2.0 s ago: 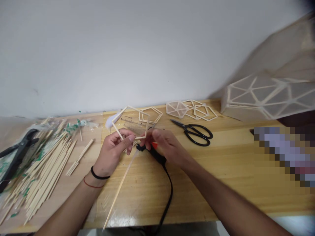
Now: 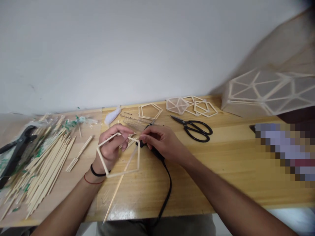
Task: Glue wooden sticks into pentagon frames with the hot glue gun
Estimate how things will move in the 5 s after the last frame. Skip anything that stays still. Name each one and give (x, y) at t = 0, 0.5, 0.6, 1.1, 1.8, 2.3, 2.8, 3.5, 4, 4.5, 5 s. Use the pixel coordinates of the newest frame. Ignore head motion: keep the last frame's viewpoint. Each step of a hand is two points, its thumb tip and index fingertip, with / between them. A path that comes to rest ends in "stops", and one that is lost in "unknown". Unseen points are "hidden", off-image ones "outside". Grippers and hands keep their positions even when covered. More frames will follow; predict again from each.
wooden stick pentagon frame: (120, 155) (131, 163) (131, 162) (131, 164) (131, 164) (131, 165) (130, 164) (127, 165) (130, 167) stops
left hand: (128, 132)/(131, 134) (140, 141)/(139, 138) (142, 142)/(140, 142) (148, 145)/(143, 149) (148, 144)/(143, 150) (146, 143)/(144, 149) (146, 143)/(143, 149) (144, 142)/(141, 149) (147, 144)/(143, 149) stops
right hand: (136, 136)/(142, 142) (147, 132)/(145, 135) (145, 136)/(144, 136) (144, 142)/(146, 138) (146, 143)/(143, 137) (149, 148)/(147, 139) (147, 145)/(144, 136) (145, 144)/(143, 136) (147, 145)/(145, 138) (147, 148)/(147, 141) (149, 149)/(145, 140)

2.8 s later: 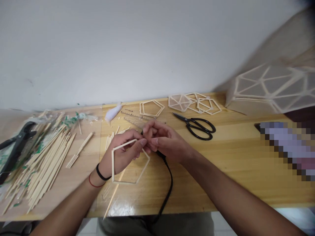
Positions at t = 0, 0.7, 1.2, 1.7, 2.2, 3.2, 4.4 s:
right hand: (148, 143)/(145, 133) (147, 141)/(144, 133) (148, 143)/(146, 136) (149, 145)/(148, 138) (150, 147)/(147, 137) (149, 148)/(147, 138) (149, 147)/(149, 139)

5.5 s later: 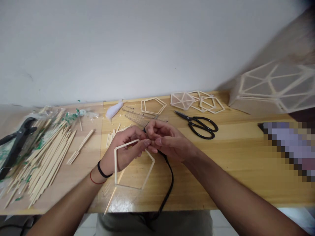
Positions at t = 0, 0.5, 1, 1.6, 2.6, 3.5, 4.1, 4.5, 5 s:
wooden stick pentagon frame: (133, 165) (134, 165) (134, 166) (136, 159) (137, 115) (136, 117) (141, 111) (142, 110) (151, 122)
left hand: (153, 139)/(144, 143) (151, 139)/(144, 141) (151, 138)/(144, 138) (148, 136)/(148, 134) (143, 128)/(137, 132) (145, 130)/(138, 133) (136, 123)/(137, 129) (142, 127)/(136, 136) (139, 127)/(135, 136)
right hand: (154, 143)/(152, 135) (156, 143)/(154, 136) (163, 137)/(166, 130) (172, 108)/(181, 104) (145, 130)/(152, 140) (145, 133)/(146, 138) (153, 120)/(156, 135) (154, 120)/(158, 135) (166, 109)/(159, 123)

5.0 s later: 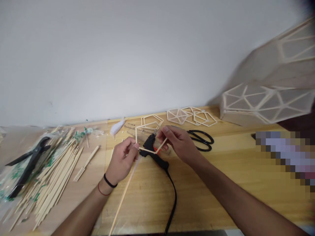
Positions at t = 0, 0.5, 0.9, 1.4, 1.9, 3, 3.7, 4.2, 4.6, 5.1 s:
wooden stick pentagon frame: (150, 138) (141, 142) (145, 145) (131, 129) (129, 126) (143, 139) (135, 140) (132, 137) (128, 133) (130, 141)
black hot glue gun: (151, 148) (151, 148) (151, 148) (151, 147) (151, 146) (171, 138) (159, 145) (159, 142) (175, 129) (155, 148)
left hand: (140, 142)/(137, 151) (129, 134)/(132, 144) (128, 139)/(135, 131) (127, 132)/(128, 140) (123, 131)/(125, 137) (131, 134)/(133, 142) (149, 150)/(149, 145) (146, 145)/(144, 150) (139, 139)/(136, 143) (151, 151)/(149, 152)
right hand: (161, 127)/(158, 138) (150, 139)/(151, 142) (154, 136)/(154, 135) (148, 151)/(156, 149) (157, 158)/(156, 151) (168, 139)/(165, 148) (162, 143)/(157, 159) (159, 138)/(155, 153) (182, 118)/(176, 135) (166, 139)/(162, 162)

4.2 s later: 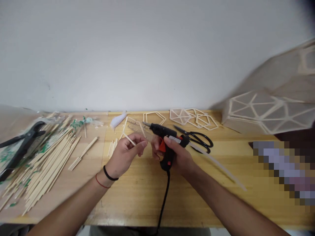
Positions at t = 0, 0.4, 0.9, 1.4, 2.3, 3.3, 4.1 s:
wooden stick pentagon frame: (134, 132) (131, 127) (132, 135) (133, 137) (122, 128) (129, 130) (142, 138)
black hot glue gun: (168, 139) (187, 127) (167, 144) (168, 144) (179, 127) (171, 133) (169, 136)
left hand: (149, 141)/(145, 146) (142, 135)/(138, 138) (153, 147)/(150, 148) (154, 148)/(151, 151) (128, 139)/(126, 145) (144, 140)/(140, 142) (146, 141)/(149, 139)
right hand: (165, 136)/(157, 150) (192, 117)/(182, 134) (173, 137)/(166, 160) (171, 141)/(162, 160) (180, 117)/(174, 127) (168, 127)/(160, 138) (168, 130)/(148, 131)

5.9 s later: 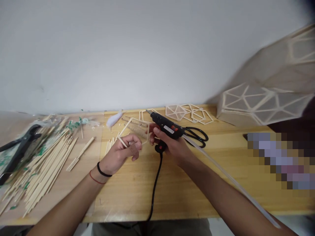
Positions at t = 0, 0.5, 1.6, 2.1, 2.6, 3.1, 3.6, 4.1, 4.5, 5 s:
wooden stick pentagon frame: (134, 134) (142, 136) (144, 136) (144, 135) (147, 146) (154, 147) (143, 133) (146, 141) (140, 137) (144, 139)
black hot glue gun: (166, 128) (169, 126) (171, 124) (173, 125) (171, 127) (171, 128) (173, 128) (166, 134) (170, 129) (169, 130)
left hand: (144, 144)/(137, 151) (145, 147)/(146, 147) (140, 138)/(141, 144) (137, 136)/(139, 136) (138, 138)/(140, 135) (142, 140)/(143, 142) (131, 130)/(130, 131) (139, 136)/(140, 132) (130, 129)/(131, 131) (138, 136)/(134, 120)
right hand: (153, 128)/(148, 127) (156, 127)/(155, 131) (158, 128)/(160, 128) (157, 129)/(157, 128) (155, 132)/(154, 133) (156, 136)/(153, 134) (159, 132)/(155, 134) (148, 139)/(149, 140) (157, 132)/(154, 137) (154, 134)/(152, 136)

